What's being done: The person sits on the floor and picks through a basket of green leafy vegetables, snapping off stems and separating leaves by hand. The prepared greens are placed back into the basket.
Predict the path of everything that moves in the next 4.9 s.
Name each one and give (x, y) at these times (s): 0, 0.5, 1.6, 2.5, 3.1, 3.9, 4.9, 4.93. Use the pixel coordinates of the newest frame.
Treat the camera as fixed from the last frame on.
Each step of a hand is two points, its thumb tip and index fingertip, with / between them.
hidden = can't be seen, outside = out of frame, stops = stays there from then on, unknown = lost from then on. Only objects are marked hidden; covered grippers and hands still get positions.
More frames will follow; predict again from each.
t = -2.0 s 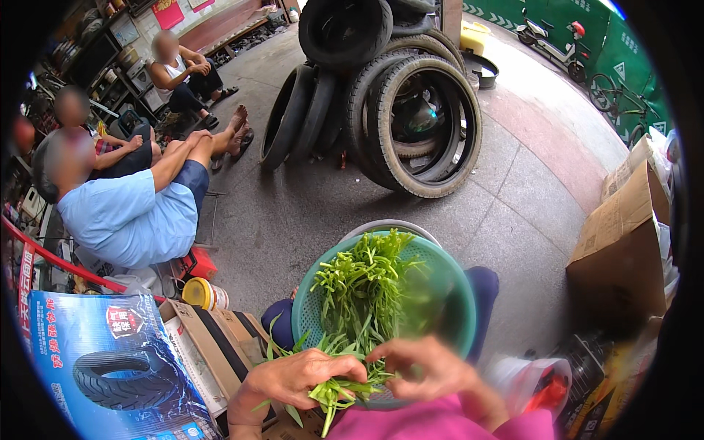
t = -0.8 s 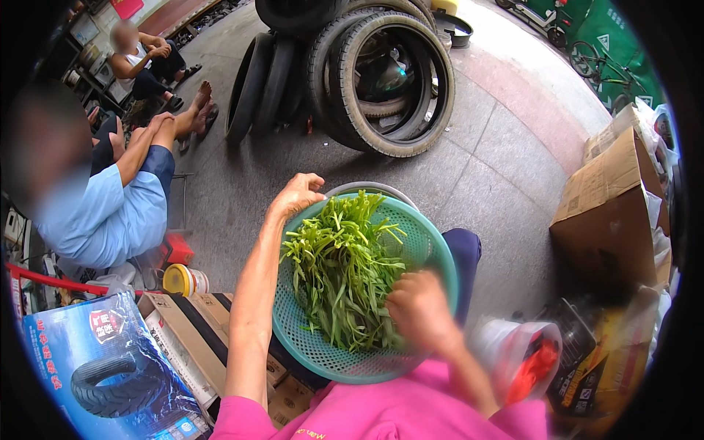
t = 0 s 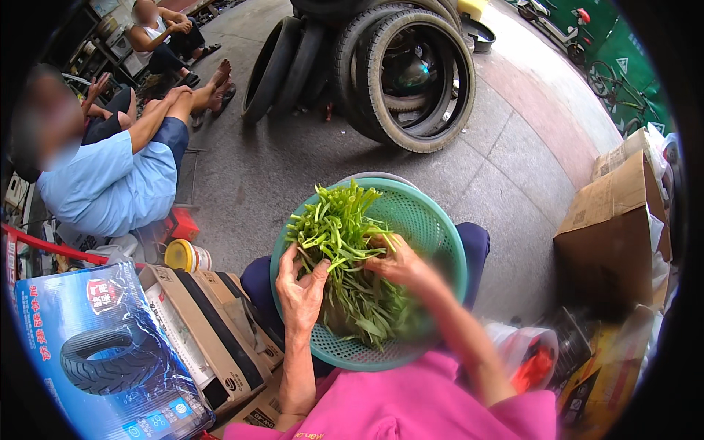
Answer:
handful of leafy green shoots: hidden hidden (378, 304) (363, 322) (309, 308) (360, 300) (347, 316) (343, 319)
left hand: (328, 262)/(304, 240) (323, 276)/(312, 261) (367, 297)/(373, 289) (358, 318)/(356, 313) (347, 294)/(341, 293) (383, 289)/(378, 275) (357, 292)/(365, 287) (353, 291)/(364, 288)
right hand: (364, 261)/(361, 235) (394, 261)/(408, 228) (390, 285)/(383, 279) (418, 272)/(415, 267) (412, 243)/(410, 244) (400, 283)/(395, 284) (410, 264)/(409, 262) (413, 266)/(411, 261)

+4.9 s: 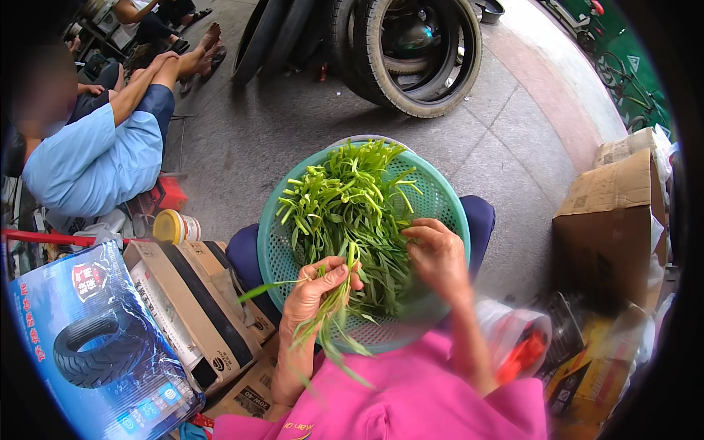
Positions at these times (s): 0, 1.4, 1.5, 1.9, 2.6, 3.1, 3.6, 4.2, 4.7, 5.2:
handful of leafy green shoots: (333, 297) (308, 303) (317, 301) (323, 302) (300, 287) (285, 306) (283, 310) (308, 304) (318, 316) (278, 292)
left hand: (344, 267)/(357, 263) (318, 258)/(329, 259) (328, 254)/(334, 254) (351, 264)/(351, 262) (264, 236)/(277, 236) (243, 253)/(262, 251) (255, 266)/(267, 271) (319, 271)/(324, 266) (340, 286)/(344, 283) (249, 269)/(246, 253)
right hand: (411, 240)/(409, 234) (395, 120)/(396, 112) (388, 143)/(384, 129) (365, 273)/(362, 259) (431, 231)/(425, 229) (384, 238)/(382, 229) (323, 230)/(321, 225) (343, 255)/(341, 254) (366, 273)/(362, 267) (408, 235)/(409, 226)

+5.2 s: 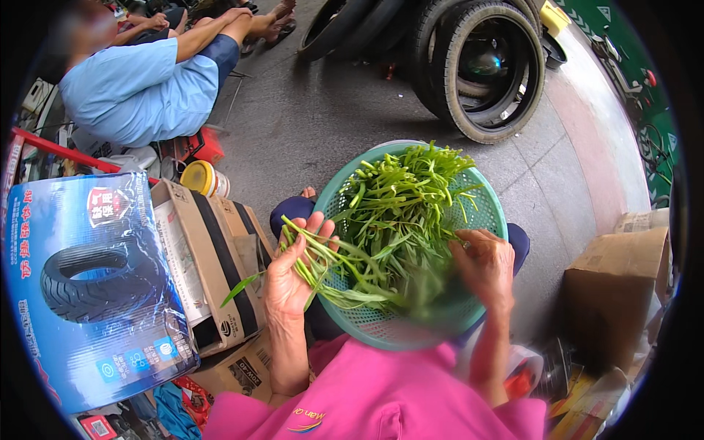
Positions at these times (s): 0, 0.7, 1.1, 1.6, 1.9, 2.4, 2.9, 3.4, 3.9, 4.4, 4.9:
handful of leafy green shoots: (324, 267) (307, 281) (336, 289) (345, 294) (342, 296) (347, 309) (353, 308) (335, 271) (358, 279) (321, 307) (352, 298)
left hand: (301, 237)/(302, 220) (276, 235)/(283, 236) (357, 260)/(359, 255) (362, 260)/(366, 265) (363, 262)/(365, 264) (376, 277)/(376, 268) (381, 279)/(382, 274) (352, 241)/(351, 234) (383, 262)/(365, 257) (345, 275)/(301, 239) (347, 262)/(363, 266)
right hand: (458, 244)/(461, 236) (434, 236)/(435, 220) (446, 230)/(444, 221) (451, 218)/(430, 224) (437, 240)/(434, 220) (419, 272)/(420, 263) (495, 235)/(490, 234) (438, 262)/(439, 250) (385, 293)/(391, 292) (391, 299)/(396, 297) (425, 264)/(415, 263)

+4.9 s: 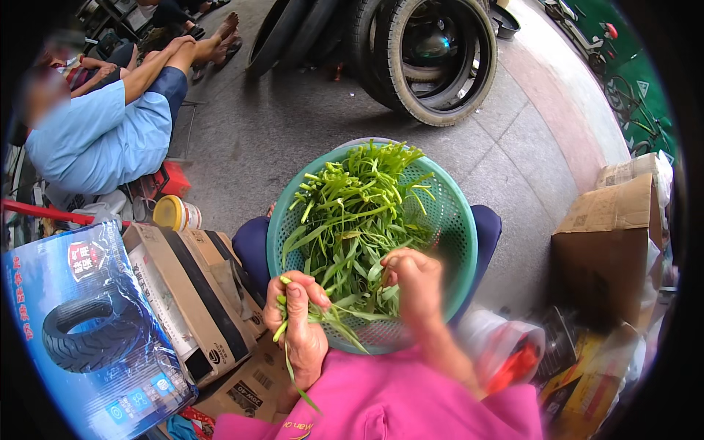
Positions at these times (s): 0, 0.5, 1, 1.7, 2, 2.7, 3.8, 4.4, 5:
handful of leafy green shoots: (310, 315) (312, 310) (297, 285) hidden hidden hidden (320, 291) (320, 277) (343, 311)
left hand: (297, 281)/(316, 281) (325, 283)/(316, 280) (320, 271)/(317, 269) (391, 316)/(384, 294) (384, 324)/(380, 305) (396, 313)/(387, 295) (329, 273)/(337, 268) (329, 253)/(334, 246) (366, 290)/(363, 276)
right hand: (387, 266)/(376, 267) (379, 222)/(373, 204) (397, 243)/(398, 241) (406, 298)/(404, 288) (425, 301)/(423, 294) (391, 302)/(403, 289) (409, 259)/(406, 250) (387, 261)/(390, 247) (372, 290)/(369, 281)

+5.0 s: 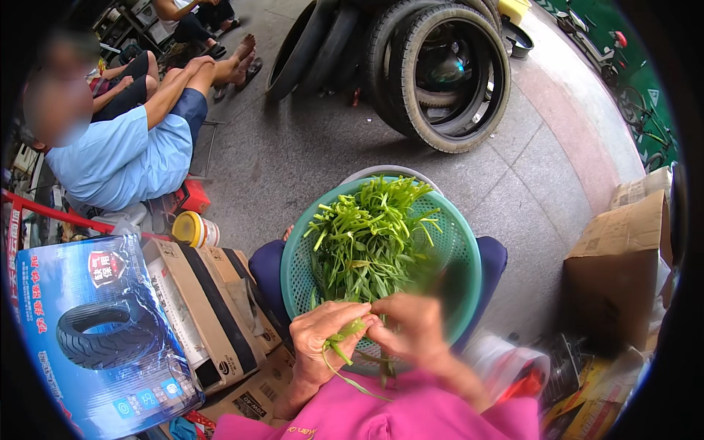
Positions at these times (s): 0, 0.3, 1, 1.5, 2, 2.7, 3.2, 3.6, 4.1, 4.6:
handful of leafy green shoots: (347, 335) (316, 335) (308, 334) (283, 330) (284, 353) (330, 323) (305, 329) (317, 323) (317, 314) (336, 336)
left hand: (369, 318)/(366, 306) (333, 312)/(338, 306) (304, 308)/(299, 293) (277, 308)/(268, 302) (312, 340)/(301, 333) (354, 318)/(353, 315) (328, 328)/(332, 323) (337, 327)/(338, 321) (343, 302)/(344, 299) (363, 325)/(365, 310)
right hand: (375, 318)/(373, 309) (405, 299)/(398, 298) (355, 245)/(356, 240) (424, 265)/(420, 260) (421, 319)/(414, 312) (395, 301)/(377, 285) (422, 114)/(423, 111) (397, 155)/(396, 152) (370, 325)/(347, 310) (374, 330)/(366, 320)

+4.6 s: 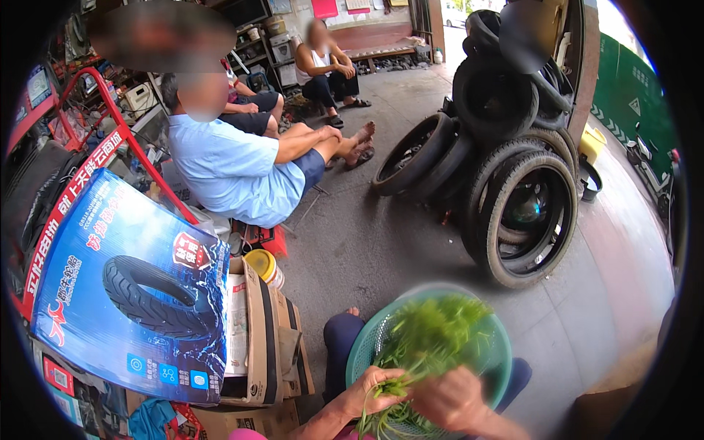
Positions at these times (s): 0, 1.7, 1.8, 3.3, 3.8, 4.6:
handful of leafy green shoots: (387, 396) (393, 388) (393, 388) (326, 388) (351, 395) (370, 390)
left hand: (408, 395)/(415, 385) (406, 371)/(411, 366) (404, 372)/(409, 367) (321, 354)/(323, 351) (355, 366)/(359, 365) (382, 370)/(381, 369)
right hand: (421, 398)/(422, 387) (419, 402)/(419, 399) (418, 403)/(417, 401) (464, 380)/(467, 376) (462, 356)/(466, 354) (470, 380)/(464, 376)

